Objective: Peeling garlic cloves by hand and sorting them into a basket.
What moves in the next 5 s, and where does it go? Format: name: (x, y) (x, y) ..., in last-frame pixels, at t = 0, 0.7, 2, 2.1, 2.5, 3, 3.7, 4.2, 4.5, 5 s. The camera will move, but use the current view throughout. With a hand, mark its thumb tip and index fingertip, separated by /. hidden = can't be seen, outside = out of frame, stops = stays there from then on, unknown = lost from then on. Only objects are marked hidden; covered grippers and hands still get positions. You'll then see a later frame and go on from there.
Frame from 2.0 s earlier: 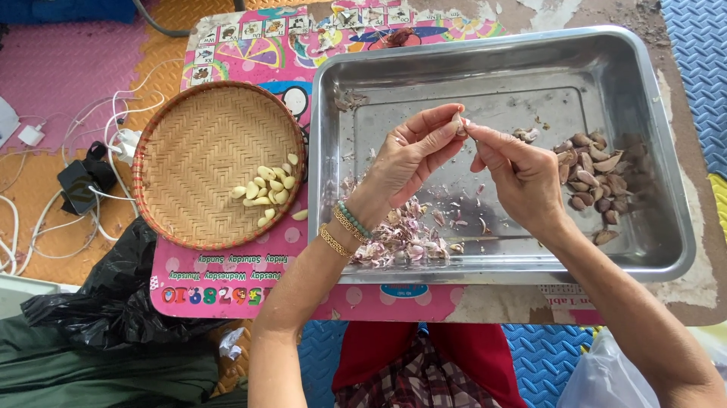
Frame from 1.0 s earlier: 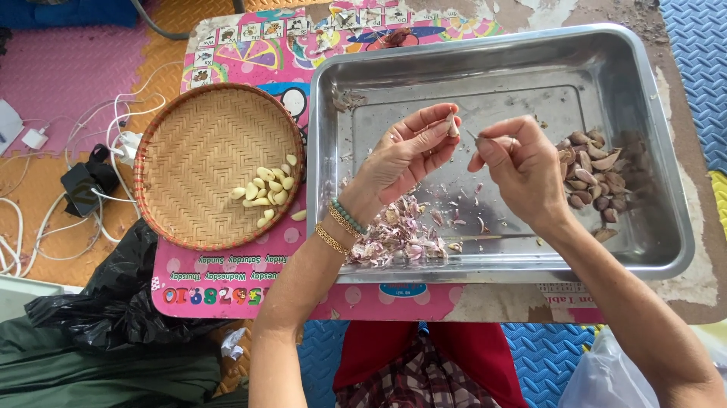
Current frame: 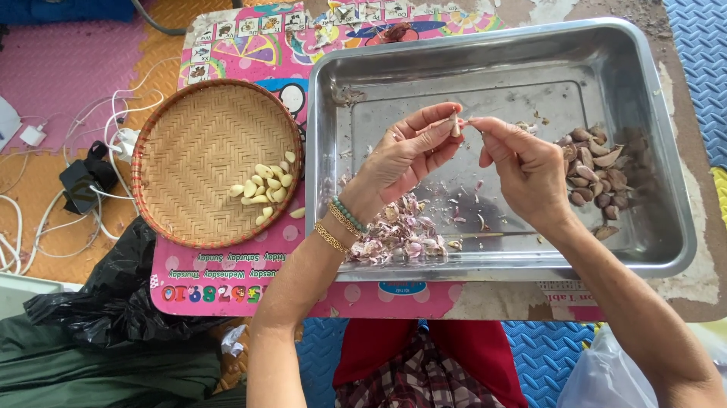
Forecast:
small black-handled knife: hidden (471, 140) (475, 135) (475, 135) (472, 135) (479, 127) (489, 116) (469, 139) (471, 135) (478, 127)
right hand: (491, 136)/(475, 119) (481, 145)/(468, 118) (485, 141)/(470, 118) (484, 141)/(469, 118) (481, 140)/(465, 116) (491, 140)/(468, 120) (504, 126)/(486, 106) (478, 140)/(466, 115) (479, 141)/(462, 117) (482, 135)/(463, 115)

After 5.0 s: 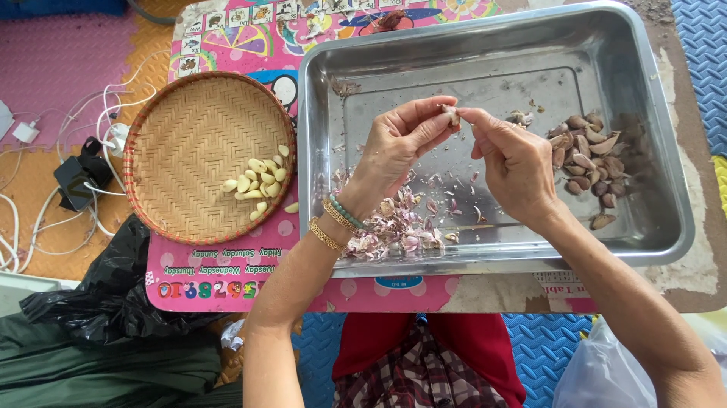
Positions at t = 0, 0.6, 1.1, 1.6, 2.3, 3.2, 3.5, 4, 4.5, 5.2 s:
small black-handled knife: (474, 117) (484, 106) (465, 126) (472, 119) (481, 111) (465, 128) (465, 127) (464, 126) hidden hidden
right hand: (478, 125)/(459, 105) (494, 115)/(480, 89) (474, 130)/(458, 105) (478, 128)/(459, 106) (492, 117)/(474, 96) (474, 133)/(458, 104) (475, 131)/(458, 104) (475, 134)/(458, 107) (475, 133)/(457, 107) (490, 122)/(471, 103)

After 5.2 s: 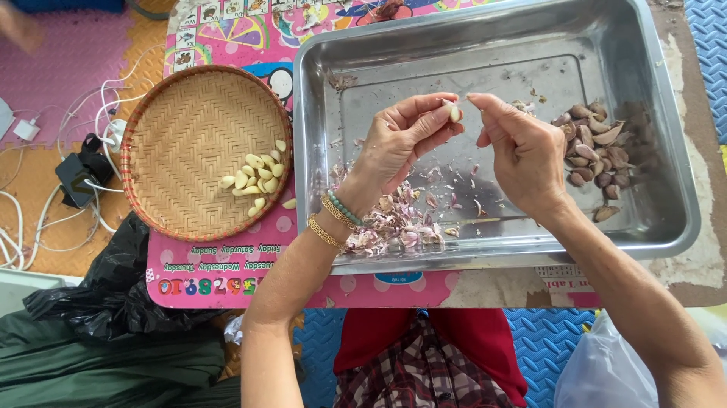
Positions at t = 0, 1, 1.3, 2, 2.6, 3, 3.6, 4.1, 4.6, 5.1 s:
garlic clove: (452, 111) (444, 102) (445, 102) (451, 105) (446, 101) (449, 102) (457, 118) (458, 126) (444, 111) (446, 107)
small black-handled knife: hidden (463, 118) hidden hidden hidden hidden (467, 100) (486, 99) (470, 112) (462, 120)
left hand: (445, 107)/(451, 95) (438, 105)/(441, 90) (439, 106)/(441, 92) (442, 105)/(448, 93) (439, 104)/(442, 92) (440, 101)/(444, 91) (446, 115)/(456, 103) (449, 128)/(461, 110) (434, 105)/(442, 92) (435, 106)/(441, 94)
right hand: (491, 113)/(470, 93) (472, 124)/(455, 97) (474, 121)/(456, 95) (485, 113)/(464, 93) (474, 121)/(456, 93) (479, 116)/(458, 95) (486, 108)/(467, 90) (495, 107)/(479, 84) (482, 118)/(469, 106) (474, 128)/(458, 104)

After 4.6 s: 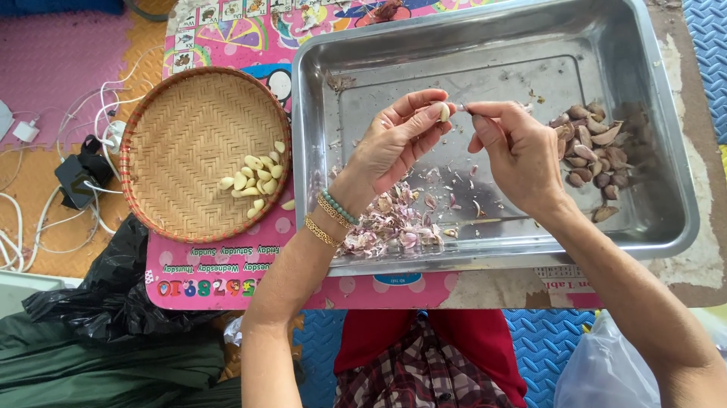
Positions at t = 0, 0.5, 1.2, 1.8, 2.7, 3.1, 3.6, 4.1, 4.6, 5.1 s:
small black-handled knife: (469, 112) (461, 120) hidden hidden (471, 109) (473, 109) (475, 110) (463, 126) (461, 125) hidden
left hand: (433, 104)/(441, 92) (434, 106)/(440, 94) (436, 108)/(442, 95) (438, 105)/(445, 94) (442, 112)/(445, 94) (446, 116)/(449, 93) (450, 125)/(447, 93) (458, 131)/(449, 99) stops
right hand: (482, 117)/(468, 106) (473, 127)/(457, 104) (474, 121)/(456, 95) (480, 119)/(459, 98) (485, 114)/(467, 96) (493, 107)/(477, 88) (483, 117)/(481, 109) (475, 129)/(458, 105) stops

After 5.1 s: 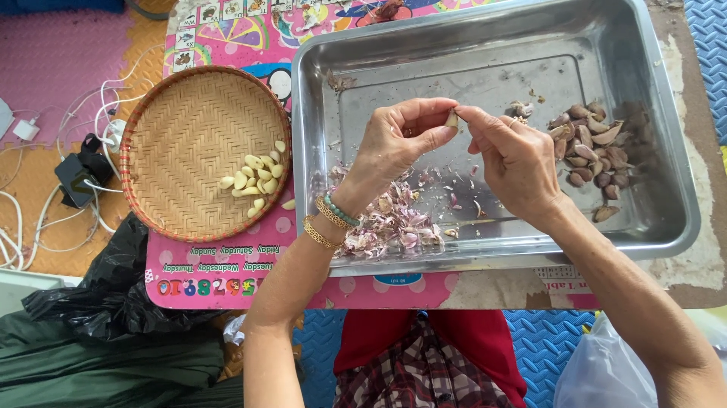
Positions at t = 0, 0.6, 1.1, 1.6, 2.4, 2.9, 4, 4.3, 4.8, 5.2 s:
small black-handled knife: hidden hidden hidden (555, 172) (458, 124) (462, 123) (464, 119) (463, 121) (469, 112) (477, 108)
left hand: (458, 132)/(454, 102) (459, 136)/(453, 107) (445, 126)/(444, 99) (441, 128)/(442, 106) (447, 118)/(443, 93) stops
right hand: (480, 126)/(457, 106) (500, 104)/(479, 83) (478, 131)/(451, 127) (482, 127)/(448, 106) (473, 133)/(457, 100) (474, 129)/(455, 96) (477, 129)/(460, 100) (475, 123)/(457, 102) (481, 118)/(463, 97) (490, 116)/(474, 86)

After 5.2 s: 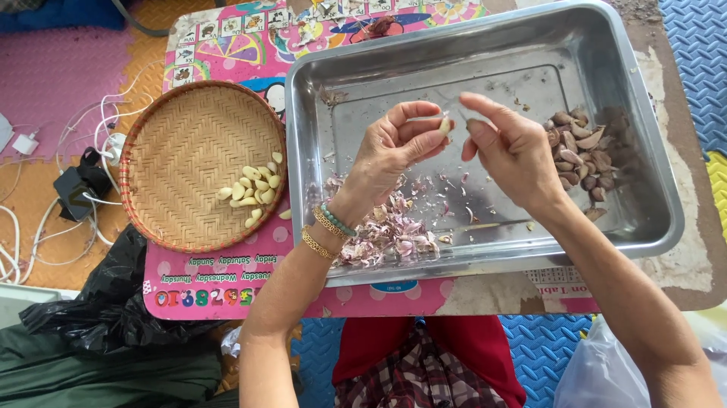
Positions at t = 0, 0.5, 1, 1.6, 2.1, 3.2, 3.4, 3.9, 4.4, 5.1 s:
small black-handled knife: (466, 119) (450, 131) hidden hidden hidden (455, 129) (454, 127) (455, 128) (455, 129) hidden
right hand: (478, 127)/(461, 98) (464, 136)/(447, 109) (468, 128)/(451, 108) (466, 134)/(448, 118) (475, 133)/(448, 115) (464, 134)/(447, 110) (466, 132)/(447, 111) (472, 125)/(454, 108) (465, 134)/(447, 108) (486, 114)/(466, 99)

